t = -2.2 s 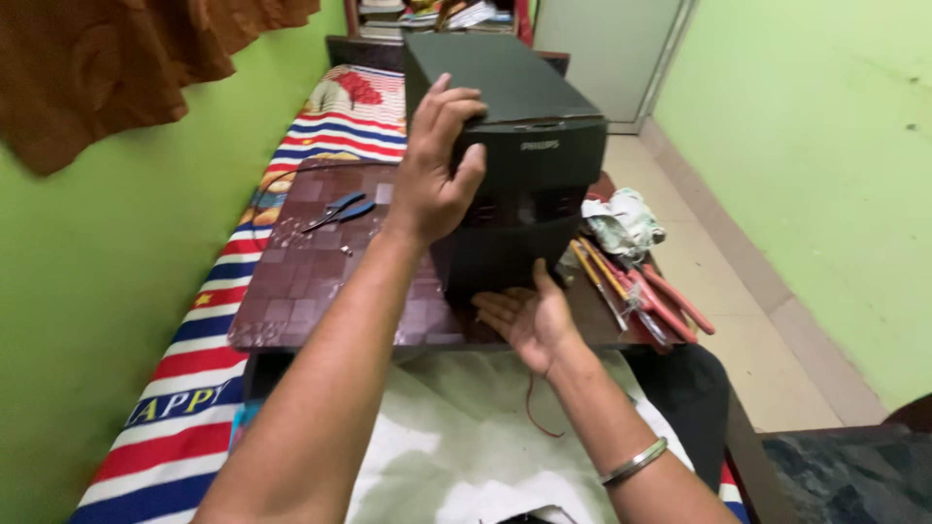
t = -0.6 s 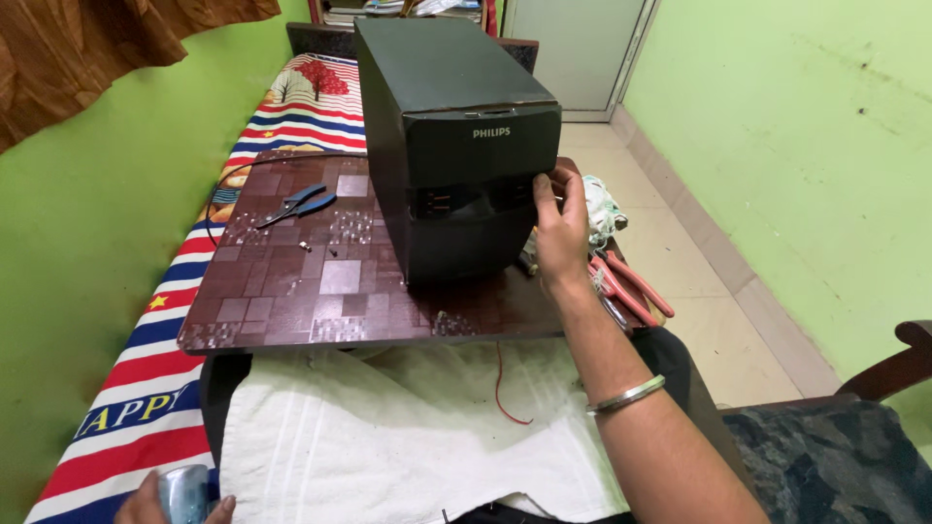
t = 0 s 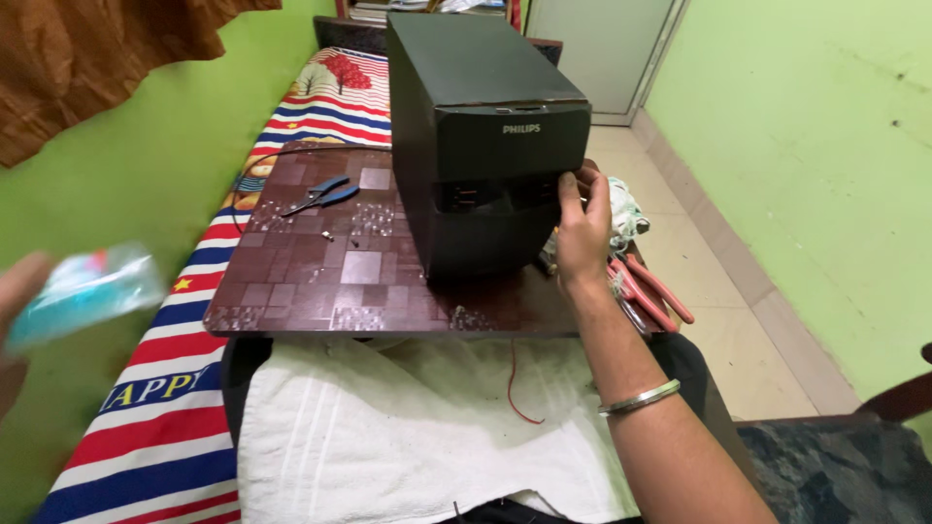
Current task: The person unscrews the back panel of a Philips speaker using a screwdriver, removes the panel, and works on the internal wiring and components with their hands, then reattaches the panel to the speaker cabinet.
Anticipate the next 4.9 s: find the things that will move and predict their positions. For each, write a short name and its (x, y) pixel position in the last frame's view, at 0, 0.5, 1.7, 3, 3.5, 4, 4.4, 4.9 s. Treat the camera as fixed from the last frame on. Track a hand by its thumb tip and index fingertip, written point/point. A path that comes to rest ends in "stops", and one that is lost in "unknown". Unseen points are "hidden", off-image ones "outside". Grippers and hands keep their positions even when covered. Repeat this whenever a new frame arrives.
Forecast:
spray bottle with blue liquid: (80, 298) (261, 189) (283, 186) stops
left hand: (90, 359)/(100, 292) (294, 258)/(306, 224) (305, 276)/(354, 257) (460, 214)/(424, 206) (476, 108)/(423, 115) (442, 90)/(416, 121) (439, 70)/(421, 100) (451, 78)/(425, 117)
right hand: (567, 175)/(564, 167) (565, 175)/(563, 167) (561, 177)/(557, 172) (564, 187)/(545, 175) (569, 108)/(577, 142) (564, 96)/(567, 115) (564, 89)/(568, 104) (537, 82)/(570, 76)

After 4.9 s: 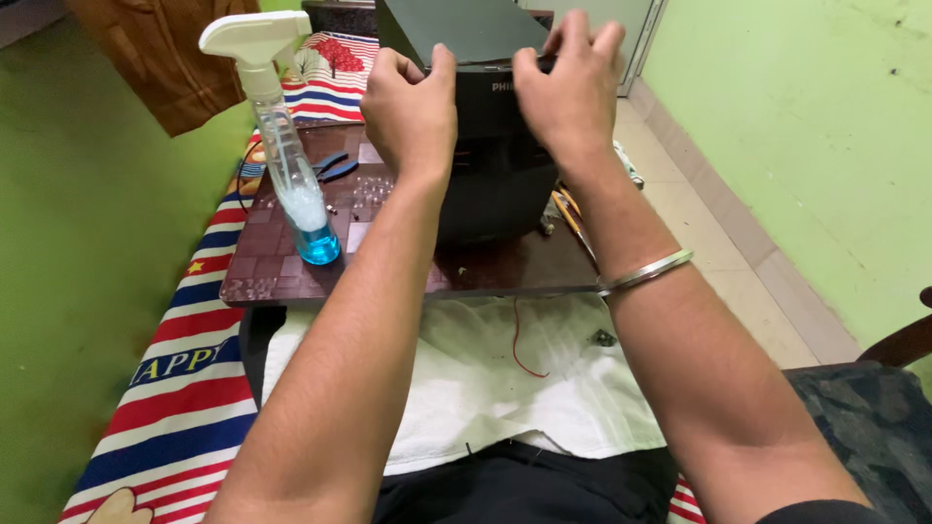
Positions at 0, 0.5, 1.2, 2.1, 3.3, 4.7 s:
black Philips speaker panel: (498, 160) (500, 172) (524, 212) (573, 299) (517, 293) (472, 314)
left hand: (441, 46)/(417, 88) (441, 39)/(421, 72) (496, 158)/(483, 179) (510, 274)/(502, 278) (499, 225)/(505, 227) (432, 223)/(433, 225)
right hand: (526, 45)/(559, 38) (453, 51)/(473, 51) (592, 81)/(591, 100) (653, 227)/(673, 202) (551, 198)/(560, 201) (462, 206)/(454, 224)

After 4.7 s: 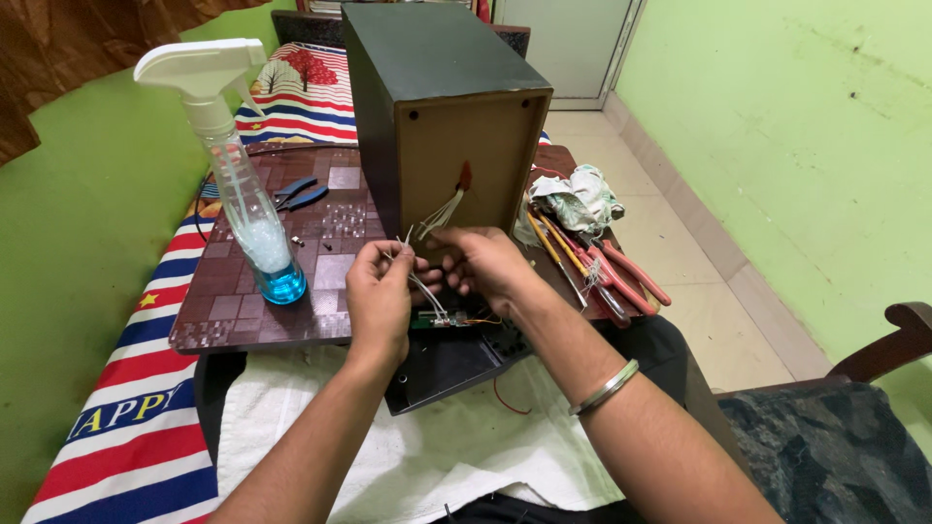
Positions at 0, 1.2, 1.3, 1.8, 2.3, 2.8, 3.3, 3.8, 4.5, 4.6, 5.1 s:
black Philips speaker panel: (454, 346) (454, 346) (454, 346) (463, 353) (445, 367) (451, 361) (451, 359) (459, 358) (468, 355) stops
left hand: (408, 248)/(410, 250) (427, 247)/(428, 256) (426, 246)/(426, 257) (451, 247)/(455, 257) (449, 246)/(450, 247) (436, 249)/(437, 254) (447, 250)/(441, 259) (458, 249)/(462, 256) (455, 241)/(459, 254) stops
right hand: (440, 231)/(432, 248) (443, 246)/(440, 254) (447, 250)/(441, 256) (463, 263)/(457, 271) (475, 254)/(469, 260) (477, 246)/(472, 253) (475, 246)/(467, 252) (474, 255)/(466, 251) (467, 264)/(462, 247) (467, 264)/(462, 247) (466, 263)/(468, 251)

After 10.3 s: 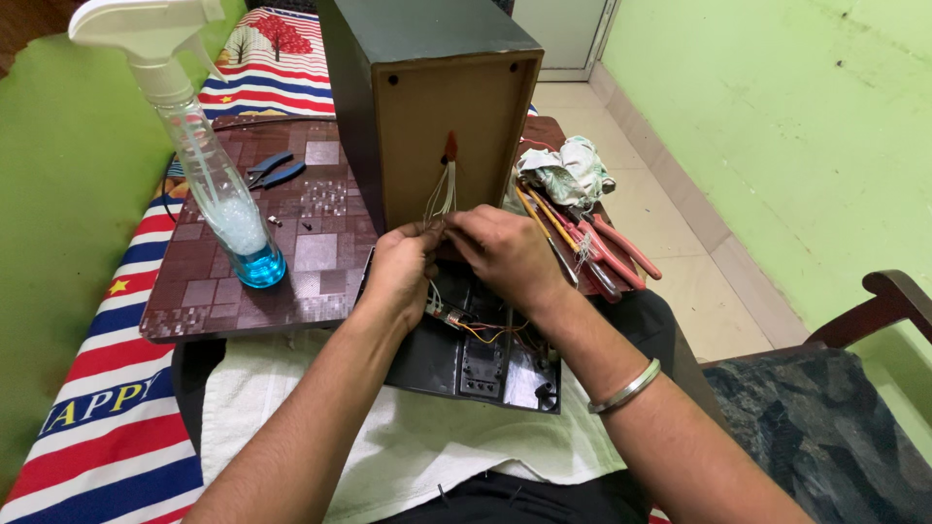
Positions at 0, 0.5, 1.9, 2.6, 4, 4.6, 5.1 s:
right hand: (454, 237)/(450, 221) (450, 241)/(455, 233) (451, 226)/(445, 240) (445, 248)/(456, 244) (461, 223)/(458, 238) (466, 223)/(459, 200) (442, 220)/(433, 207)

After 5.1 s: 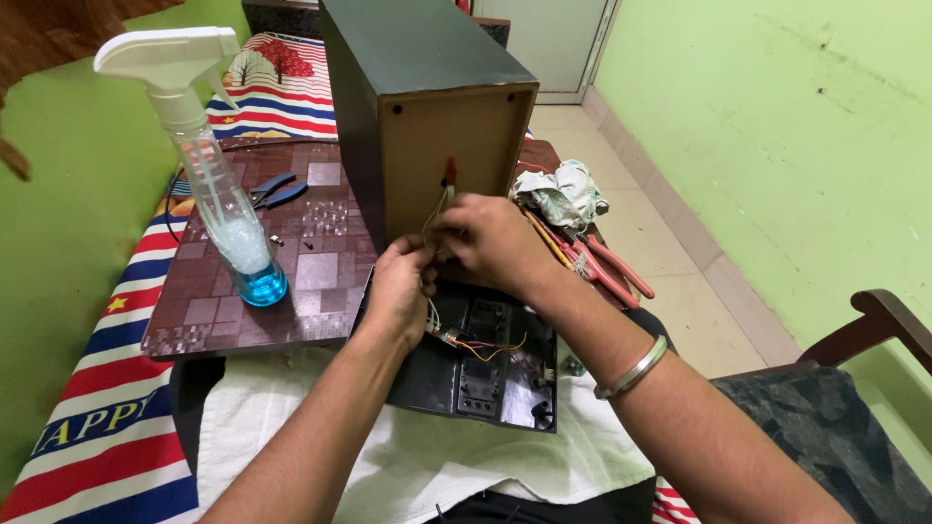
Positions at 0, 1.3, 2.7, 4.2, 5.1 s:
white speaker wire bundle: (438, 213) (443, 211) (448, 215) (443, 219) (456, 220)
left hand: (431, 248)/(433, 242) (439, 248)/(442, 239) (446, 246)/(451, 239) (423, 240)/(428, 232) (433, 248)/(436, 245)
right hand: (440, 240)/(431, 227) (451, 241)/(442, 236) (476, 226)/(477, 225) (480, 241)/(469, 231) (501, 209)/(494, 214)

